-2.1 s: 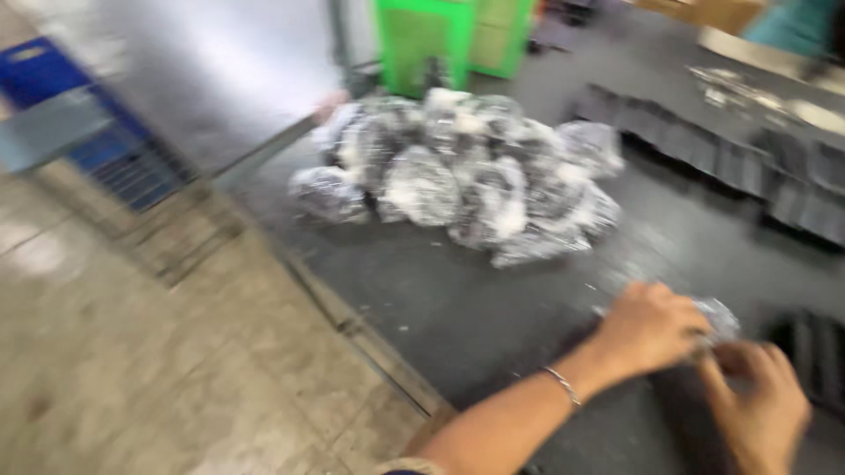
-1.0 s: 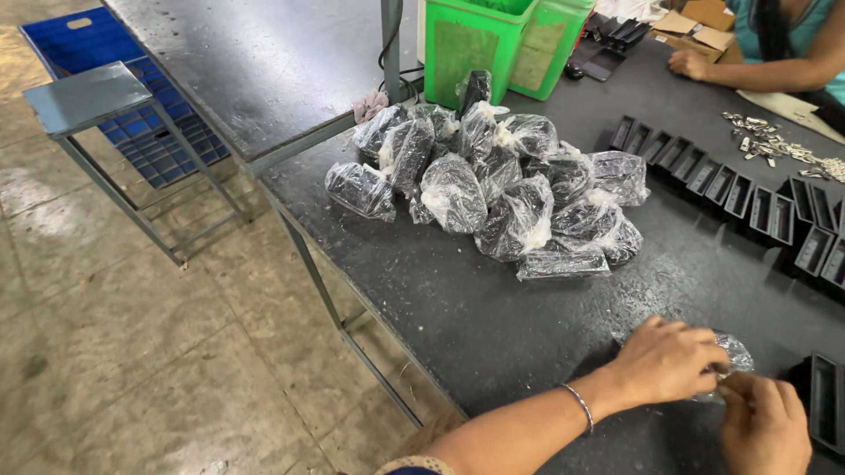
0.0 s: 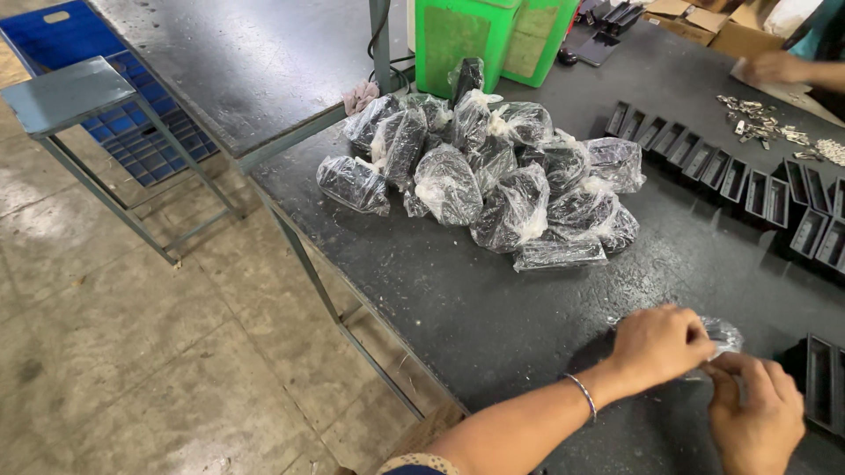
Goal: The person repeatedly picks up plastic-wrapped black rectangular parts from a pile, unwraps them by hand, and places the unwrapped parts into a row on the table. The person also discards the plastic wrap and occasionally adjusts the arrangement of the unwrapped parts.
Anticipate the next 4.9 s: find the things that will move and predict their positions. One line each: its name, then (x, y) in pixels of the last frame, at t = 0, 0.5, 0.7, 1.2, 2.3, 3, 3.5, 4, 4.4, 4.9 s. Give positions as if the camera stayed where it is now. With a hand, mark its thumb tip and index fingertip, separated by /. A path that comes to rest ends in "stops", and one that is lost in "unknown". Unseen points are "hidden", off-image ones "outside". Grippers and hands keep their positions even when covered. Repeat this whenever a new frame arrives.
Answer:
clear plastic bag: (713, 342) (716, 350) (713, 341) (689, 360) (679, 366) (695, 365) (671, 375) (667, 372) (679, 374) (683, 376)
left hand: (708, 345)/(695, 346) (714, 351)/(714, 341) (702, 325)/(701, 318) (695, 350)/(704, 342) (675, 358)/(674, 336) (687, 351)/(689, 338) (690, 359)/(709, 339) (674, 340)/(673, 332) (687, 346)/(697, 329) (696, 344)/(695, 335)
right hand: (719, 370)/(726, 375) (721, 362)/(740, 363) (716, 369)/(724, 365) (713, 383)/(727, 365) (708, 390)/(726, 370) (737, 385)/(756, 397) (682, 386)/(692, 367) (700, 393)/(705, 394) (711, 401)/(733, 394) (732, 398)/(746, 401)

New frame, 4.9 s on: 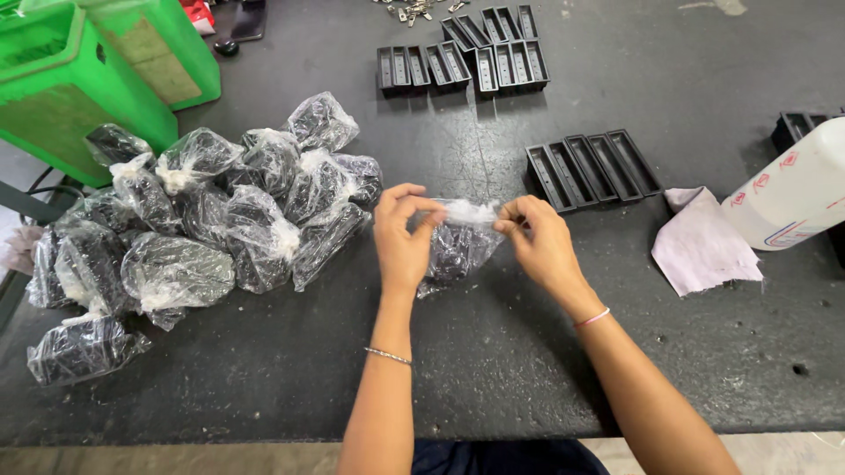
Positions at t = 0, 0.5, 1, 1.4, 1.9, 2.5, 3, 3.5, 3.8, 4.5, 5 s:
clear plastic bag: (458, 241) (470, 239) (480, 241) (478, 251) (485, 251) (492, 246) (469, 242) (456, 230) (387, 202) (438, 225) (487, 229)
black rectangular plastic part: hidden (458, 250) (472, 249) (469, 250) (476, 252) (488, 249) (469, 257) (462, 249) (486, 210) (506, 190) (512, 179)
black rectangular plastic part: hidden (444, 251) (454, 243) (447, 243) (451, 250) (462, 238) (434, 213) (417, 211) (341, 211) (413, 256) (455, 242)
left hand: (443, 214)/(436, 208) (448, 210)/(444, 201) (458, 206)/(458, 198) (433, 223)/(425, 210) (457, 227)/(440, 217) (469, 228)/(453, 205) (442, 217)/(424, 188) (427, 213)/(403, 189) (354, 205)/(322, 194) (398, 212)/(409, 206) (438, 200)/(441, 194)
right hand: (497, 226)/(506, 220) (528, 204)/(529, 198) (519, 234)/(502, 205) (497, 270)/(483, 238) (489, 257)/(488, 226) (491, 249)/(496, 216) (471, 256)/(479, 226) (468, 252)/(478, 224) (505, 222)/(522, 213) (498, 219)/(516, 210) (529, 231)/(515, 215)

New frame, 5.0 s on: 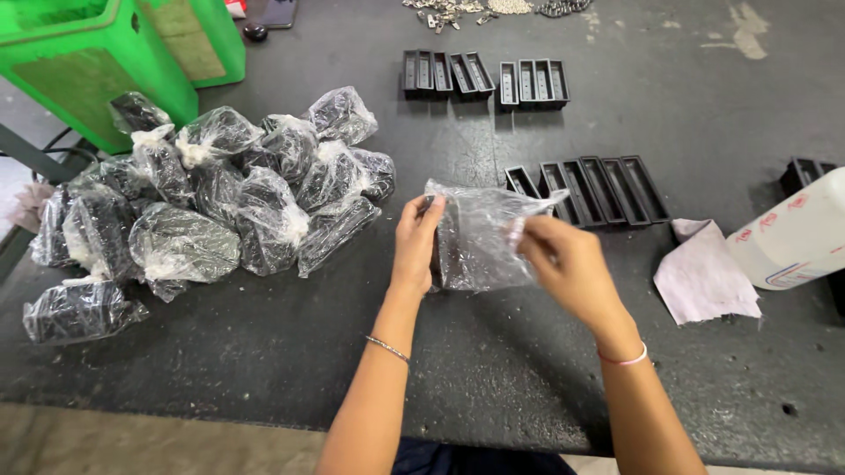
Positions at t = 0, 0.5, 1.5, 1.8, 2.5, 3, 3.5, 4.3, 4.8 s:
clear plastic bag: (482, 235) (485, 248) (341, 233) (366, 231) (460, 237) (462, 253) outside hidden hidden
black rectangular plastic part: (449, 244) (461, 254) (469, 212) (465, 213) (438, 229) stops
left hand: (437, 201)/(441, 197) (439, 210)/(440, 212) (267, 208)/(263, 213) (293, 204)/(289, 205) (397, 204)/(398, 196) (454, 247)/(463, 230) (352, 250)/(353, 237) (367, 253)/(372, 245) (417, 258)/(419, 249)
right hand: (523, 241)/(511, 224) (490, 250)/(489, 227) (478, 236)/(489, 222) (459, 251)/(477, 222) (501, 222)/(489, 204) (457, 270)/(436, 226) outside outside outside

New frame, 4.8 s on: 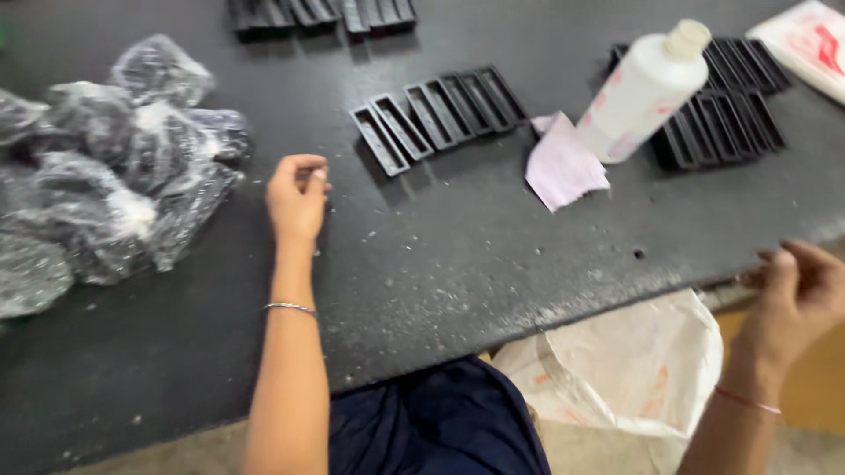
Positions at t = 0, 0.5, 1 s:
black rectangular plastic part: (403, 128) (403, 128) (427, 93)
black rectangular plastic part: (379, 140) (379, 140) (412, 97)
row of black rectangular parts: (465, 107) (465, 107) (478, 85)
left hand: (321, 172)/(320, 162) (432, 174)/(380, 114) (464, 136)/(441, 85)
right hand: (773, 266)/(776, 259) (493, 121)/(516, 89) (482, 129)/(494, 79)

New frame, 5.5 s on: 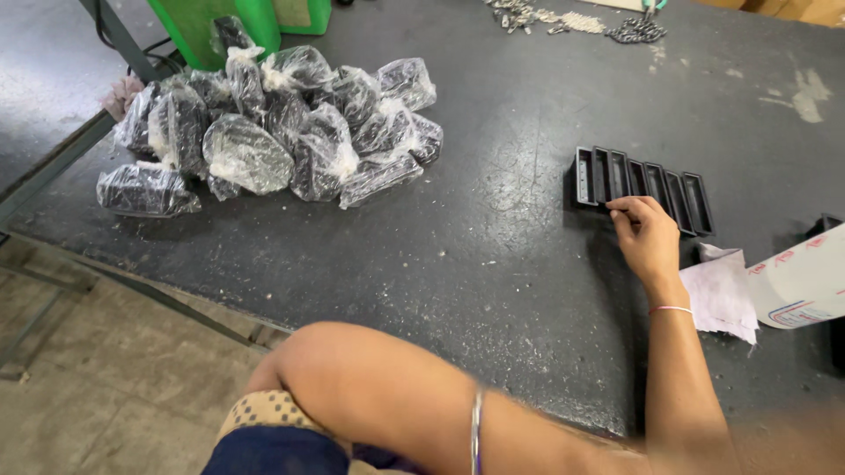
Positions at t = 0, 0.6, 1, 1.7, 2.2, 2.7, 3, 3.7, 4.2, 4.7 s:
plastic-wrapped bundle of black parts: (380, 179) (380, 179) (380, 179) (380, 179) (380, 179) (380, 179) (385, 159) (462, 181) (449, 173) (452, 172)
left hand: (807, 417)/(813, 405) (588, 267)/(586, 252) (548, 267)/(546, 257) (463, 220)/(467, 216) (371, 200)/(367, 204) (349, 175)/(342, 159) (369, 176)/(367, 156) (443, 159)/(439, 149) (430, 167)/(421, 154) (429, 162)/(440, 126)
right hand: (615, 212)/(611, 204) (616, 217)/(612, 208) (616, 216)/(613, 207) (598, 206)/(593, 197) (571, 170)/(567, 167) (543, 178)/(541, 175) (533, 189)/(527, 180) (503, 188)/(497, 179) (455, 183)/(460, 170) (477, 164)/(481, 156)

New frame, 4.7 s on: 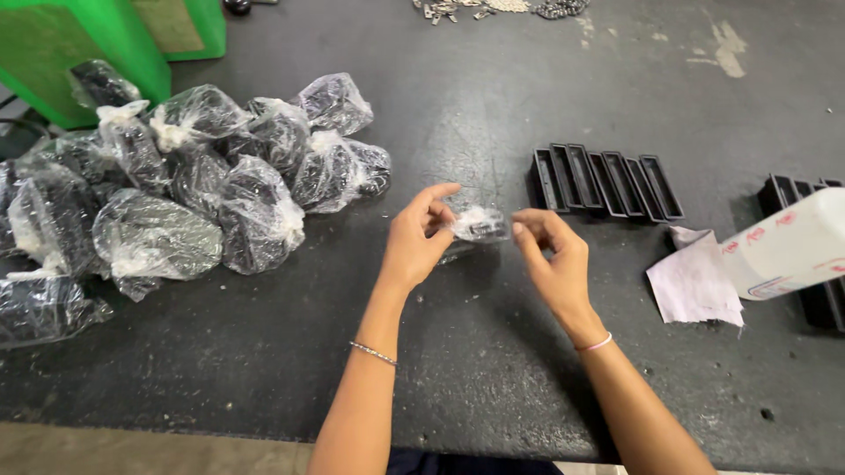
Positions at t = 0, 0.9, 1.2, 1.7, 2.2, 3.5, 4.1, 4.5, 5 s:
plastic-wrapped bundle of black parts: (473, 231) (492, 260) (492, 260) (480, 262) (488, 255) (494, 256) (494, 252) (488, 253) (491, 265)
left hand: (451, 231)/(457, 189) (487, 235)/(487, 214) (488, 238)/(487, 214) (489, 250)/(490, 219) (488, 234)/(483, 201) (495, 238)/(479, 207) (504, 251)/(506, 236) stops
right hand: (513, 229)/(514, 218) (515, 230)/(509, 229) (507, 243)/(510, 224) (510, 240)/(514, 229) (508, 245)/(516, 231) (520, 242)/(520, 228) (515, 250)/(525, 239) (502, 259)/(514, 245) (510, 266)/(516, 248)

